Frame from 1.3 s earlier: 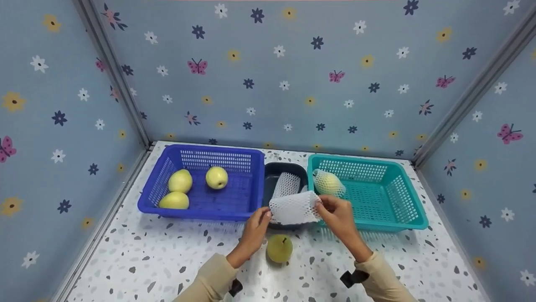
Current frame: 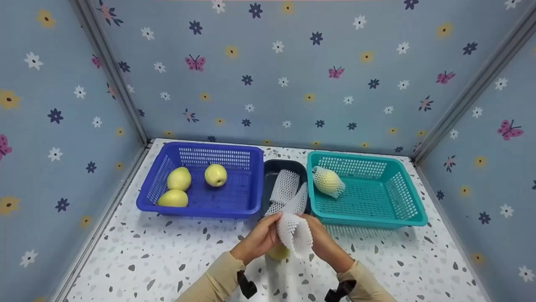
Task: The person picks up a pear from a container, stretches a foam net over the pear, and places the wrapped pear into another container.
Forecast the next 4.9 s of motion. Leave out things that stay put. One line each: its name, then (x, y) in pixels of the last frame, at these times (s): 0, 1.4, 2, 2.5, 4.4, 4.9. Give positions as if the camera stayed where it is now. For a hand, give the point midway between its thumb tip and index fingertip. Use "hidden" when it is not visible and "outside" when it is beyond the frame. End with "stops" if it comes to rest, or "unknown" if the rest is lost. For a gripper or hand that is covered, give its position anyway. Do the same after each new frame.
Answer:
yellow pear: (277, 252) (283, 246) (281, 245) (280, 248) (281, 235) (280, 233)
white foam net: (294, 233) (281, 244) (281, 246) (280, 249) (281, 235) (281, 234)
left hand: (280, 209) (266, 224) (263, 227) (264, 229) unknown
right hand: (288, 212) (283, 227) (282, 228) (284, 229) (288, 218) (275, 229)

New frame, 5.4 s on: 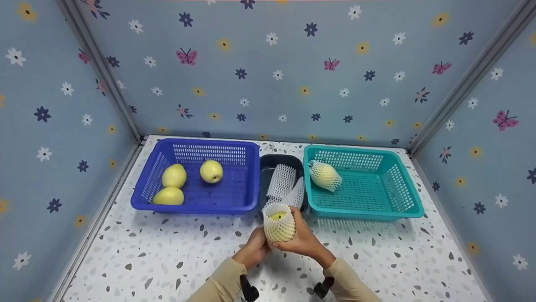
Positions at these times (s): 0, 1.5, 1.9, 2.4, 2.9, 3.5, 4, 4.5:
yellow pear: (279, 225) (330, 189) (326, 192) (324, 195) (326, 197) stops
white foam net: (279, 225) (327, 187) (324, 190) (322, 195) (325, 196) stops
right hand: (273, 222) (323, 186) (320, 189) (318, 190) (321, 185) (314, 203) stops

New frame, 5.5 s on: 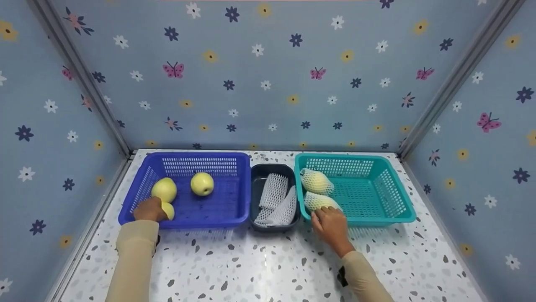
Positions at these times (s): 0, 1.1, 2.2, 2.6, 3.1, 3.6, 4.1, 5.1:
yellow pear: (163, 211) (176, 201) (238, 210) (261, 217) (273, 229) (277, 222) (275, 233) (271, 254)
left hand: (158, 212) (171, 197) (233, 203) (257, 208) (269, 220) (268, 216) (267, 228) (265, 251)
right hand: (309, 212) (309, 211) (306, 212) (275, 210) (262, 214) (272, 217) (272, 228) (269, 251)

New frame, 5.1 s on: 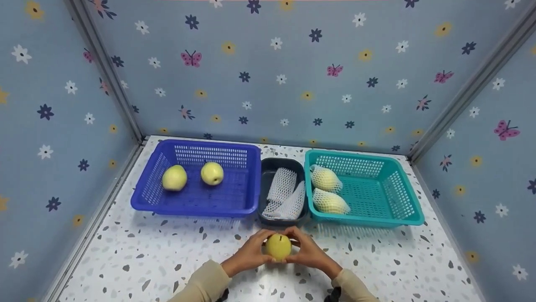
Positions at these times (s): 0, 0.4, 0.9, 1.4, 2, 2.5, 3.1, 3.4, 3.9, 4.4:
white foam net: (276, 210) (276, 210) (276, 210) (272, 210) (275, 206) (275, 197) (275, 193) (276, 191) (279, 188) (285, 191)
right hand: (276, 243) (276, 244) (279, 207) (268, 210) (271, 200) (270, 188) (272, 182) (275, 178) (281, 176) (289, 179)

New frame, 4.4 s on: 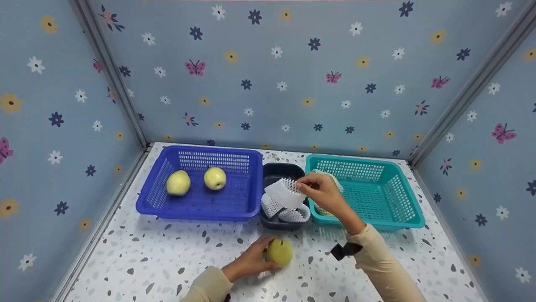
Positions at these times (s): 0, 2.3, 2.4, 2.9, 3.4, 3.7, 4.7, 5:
white foam net: (286, 193) (281, 229) (278, 227) (282, 230) (281, 243) (281, 248) (278, 256) (279, 251)
left hand: (272, 247) (273, 212) (272, 213) (267, 211) (267, 228) (267, 233) (260, 241) (260, 235)
right hand: (290, 182) (282, 216) (284, 214) (284, 218) (285, 226) (284, 230) (286, 238) (286, 235)

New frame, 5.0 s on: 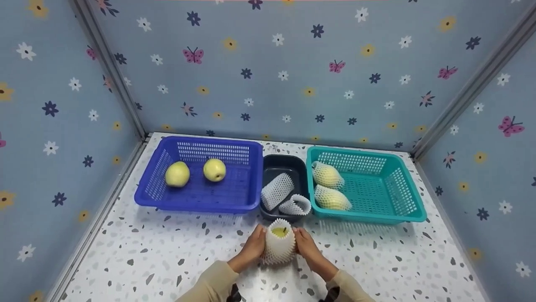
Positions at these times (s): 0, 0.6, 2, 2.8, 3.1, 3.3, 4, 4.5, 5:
yellow pear: (280, 241) (281, 231) (281, 225) (302, 202) (324, 186) (336, 175) (360, 165) (359, 178) (357, 188)
white foam net: (279, 243) (281, 232) (281, 226) (302, 202) (324, 185) (336, 174) (359, 163) (358, 176) (355, 186)
left hand: (260, 227) (264, 216) unknown
right hand: (286, 227) (288, 218) (276, 220) (296, 197) (317, 182) (330, 173) (353, 164) (354, 176) (351, 186)

